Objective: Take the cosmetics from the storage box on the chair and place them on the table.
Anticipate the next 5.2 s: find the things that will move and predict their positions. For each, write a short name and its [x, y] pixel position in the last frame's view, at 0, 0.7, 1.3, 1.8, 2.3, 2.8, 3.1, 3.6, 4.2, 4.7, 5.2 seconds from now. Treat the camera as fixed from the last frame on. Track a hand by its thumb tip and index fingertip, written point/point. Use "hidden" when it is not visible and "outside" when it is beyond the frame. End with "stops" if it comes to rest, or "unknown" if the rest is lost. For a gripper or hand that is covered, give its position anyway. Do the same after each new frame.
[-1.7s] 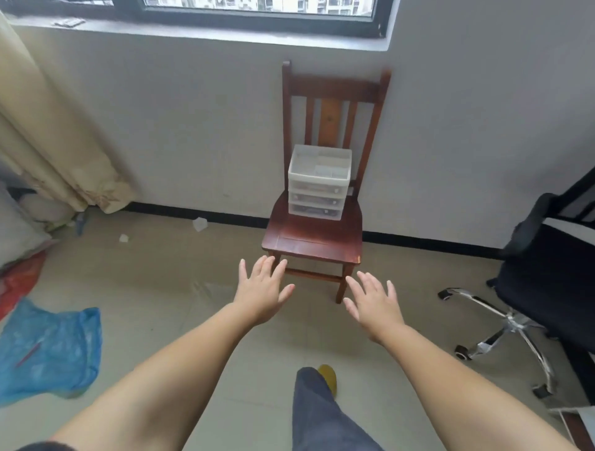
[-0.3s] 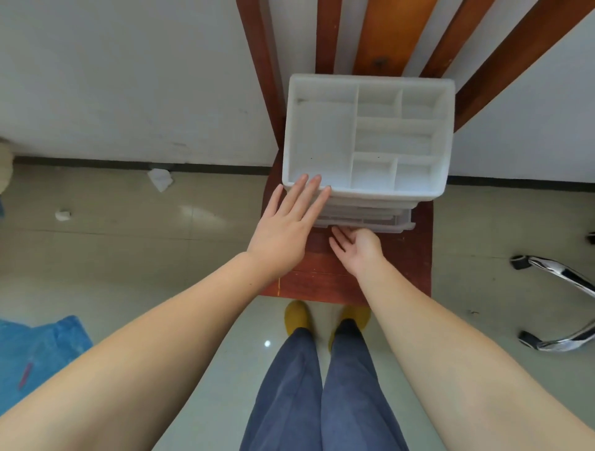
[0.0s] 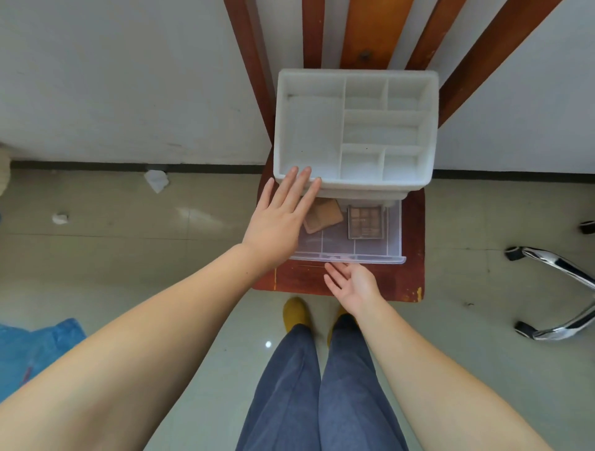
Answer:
clear plastic drawer (middle tier): [346, 232] [344, 233] [344, 233] [338, 225] [340, 203] hidden hidden hidden hidden hidden hidden
peach square makeup palette: [323, 215] [329, 214] [327, 246] [319, 273] [317, 236] [167, 295] outside outside hidden hidden hidden
dark-edged nine-pan eyeshadow palette: [365, 222] [358, 224] [366, 249] [362, 281] [364, 237] [257, 248] outside outside outside hidden hidden
left hand: [288, 215]/[315, 175] [324, 229]/[328, 192] [330, 267]/[329, 217] [319, 289]/[318, 242] [318, 250]/[316, 198] [192, 319]/[149, 238] outside outside unknown
right hand: [342, 273]/[337, 259] [361, 238]/[356, 208] [358, 271]/[358, 220] [357, 299]/[348, 245] [358, 253]/[356, 204] [267, 279]/[225, 215] outside outside outside unknown

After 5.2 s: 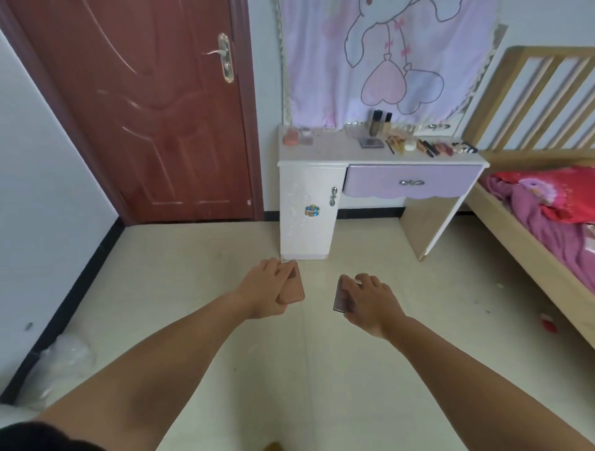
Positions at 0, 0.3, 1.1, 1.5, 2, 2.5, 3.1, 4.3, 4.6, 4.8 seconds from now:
peach square makeup palette: [291, 285] [303, 214] [329, 131] [329, 132] [326, 132] [326, 132] hidden hidden hidden hidden
dark-edged nine-pan eyeshadow palette: [343, 297] [340, 229] [345, 142] [339, 142] [343, 140] [343, 140] hidden hidden hidden hidden
left hand: [289, 300]/[294, 258] [301, 232]/[306, 202] [327, 147]/[329, 133] [326, 146]/[330, 136] [340, 132]/[341, 126] [417, 150]/[427, 145] [479, 304]/[517, 316] unknown
right hand: [344, 310]/[342, 275] [340, 239]/[340, 216] [346, 148]/[345, 138] [339, 144]/[337, 136] [348, 130]/[352, 126] [426, 162]/[439, 170] [468, 301]/[485, 351] unknown

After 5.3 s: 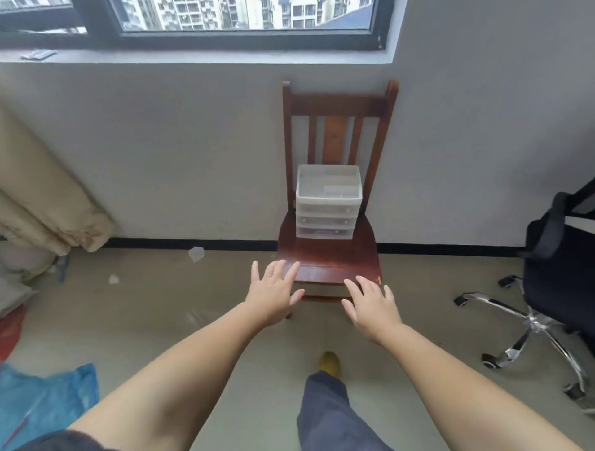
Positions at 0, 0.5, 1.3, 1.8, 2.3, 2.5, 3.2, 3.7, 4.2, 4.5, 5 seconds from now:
clear plastic drawer (bottom tier): [324, 233] [324, 233] [328, 232] [329, 242] [326, 237] [326, 237] [326, 237] [326, 239] [324, 229] [324, 218] hidden
clear pastel eyeshadow palette: hidden hidden hidden [320, 220] [320, 220] [322, 229] [319, 230] [323, 251] [318, 236] [309, 221] [282, 220]
silver square compact: hidden hidden hidden [338, 227] [338, 227] [333, 232] [335, 233] [338, 255] [331, 237] [328, 225] [304, 208]
left hand: [301, 285]/[295, 257] [314, 207]/[314, 191] [303, 218]/[313, 198] [301, 219]/[314, 198] [317, 245]/[323, 242] [319, 244]/[318, 228] [317, 247]/[316, 228] [320, 271]/[315, 260] [314, 251]/[311, 239] [307, 239]/[302, 227] [286, 239]/[262, 223]
right hand: [345, 297]/[347, 277] [337, 232]/[339, 230] [327, 236]/[325, 232] [332, 257]/[330, 256] [337, 243]/[333, 250] [339, 246]/[331, 231] [334, 244]/[336, 229] [338, 269]/[335, 256] [333, 249]/[333, 240] [330, 238]/[328, 228] [310, 220]/[290, 204]

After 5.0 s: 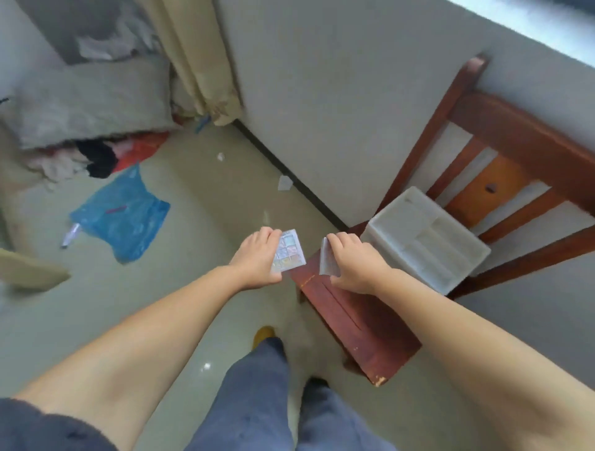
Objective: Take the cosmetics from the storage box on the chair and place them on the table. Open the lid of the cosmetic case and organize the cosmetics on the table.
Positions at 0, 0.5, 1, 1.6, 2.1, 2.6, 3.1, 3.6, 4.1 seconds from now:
clear pastel eyeshadow palette: [287, 251] outside hidden hidden hidden hidden hidden hidden hidden
silver square compact: [329, 258] [30, 449] outside hidden hidden hidden hidden hidden hidden
left hand: [282, 270]/[280, 231] outside unknown
right hand: [328, 275]/[328, 235] outside/[11, 416] outside unknown

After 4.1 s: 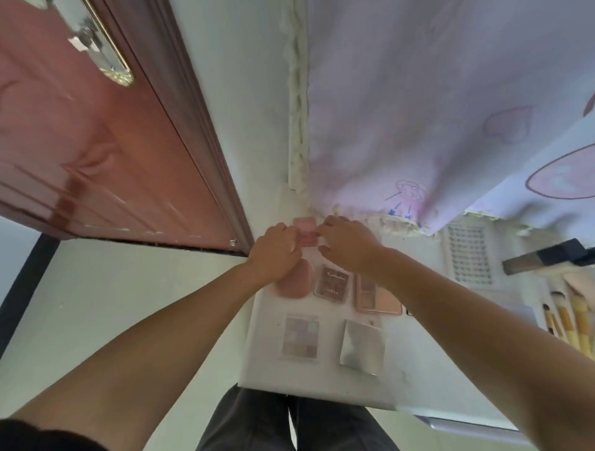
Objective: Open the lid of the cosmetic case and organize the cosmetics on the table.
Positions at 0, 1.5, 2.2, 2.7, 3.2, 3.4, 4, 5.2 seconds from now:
small pink two-tone blush case: [305, 232] [296, 236] [292, 231] stops
small round concealer pot: [339, 236] [339, 236] [339, 236] [332, 237] [337, 237] [334, 241] [331, 239] [323, 235]
left hand: [299, 241]/[296, 231] [287, 224]/[303, 231] [280, 223]/[288, 219] [321, 239]/[324, 231] [354, 244]/[342, 223] [355, 251]/[347, 239] [349, 250]/[341, 234] [329, 246]/[314, 224]
right hand: [319, 241]/[315, 229] [313, 198]/[308, 207] [297, 199]/[296, 203] [331, 247]/[335, 227] [335, 224]/[342, 235] [340, 243]/[337, 232] [349, 251]/[339, 235] [315, 240]/[323, 221]

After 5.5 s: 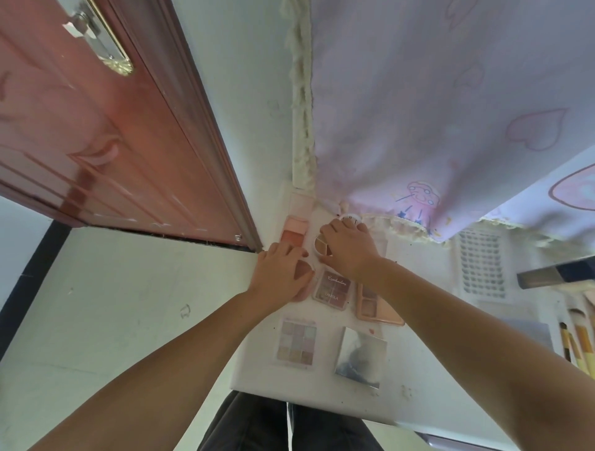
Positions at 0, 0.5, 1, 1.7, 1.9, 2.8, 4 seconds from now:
clear pastel eyeshadow palette: [297, 342] [297, 342] [297, 342] [297, 342] [297, 342] [284, 343] [263, 338]
rounded pink powder compact: [300, 279] [289, 280] [271, 267] [285, 282] [280, 281] stops
left hand: [312, 268]/[306, 250] [282, 263]/[281, 254] [258, 247]/[291, 261] [262, 267]/[276, 267] [256, 270]/[266, 271] [259, 328]/[272, 328] [239, 333]/[258, 329]
right hand: [317, 253]/[322, 229] [284, 290]/[284, 259] [258, 287]/[272, 252] [294, 229]/[298, 243] [289, 232]/[288, 245] [283, 362]/[285, 328] [272, 284]/[270, 287]

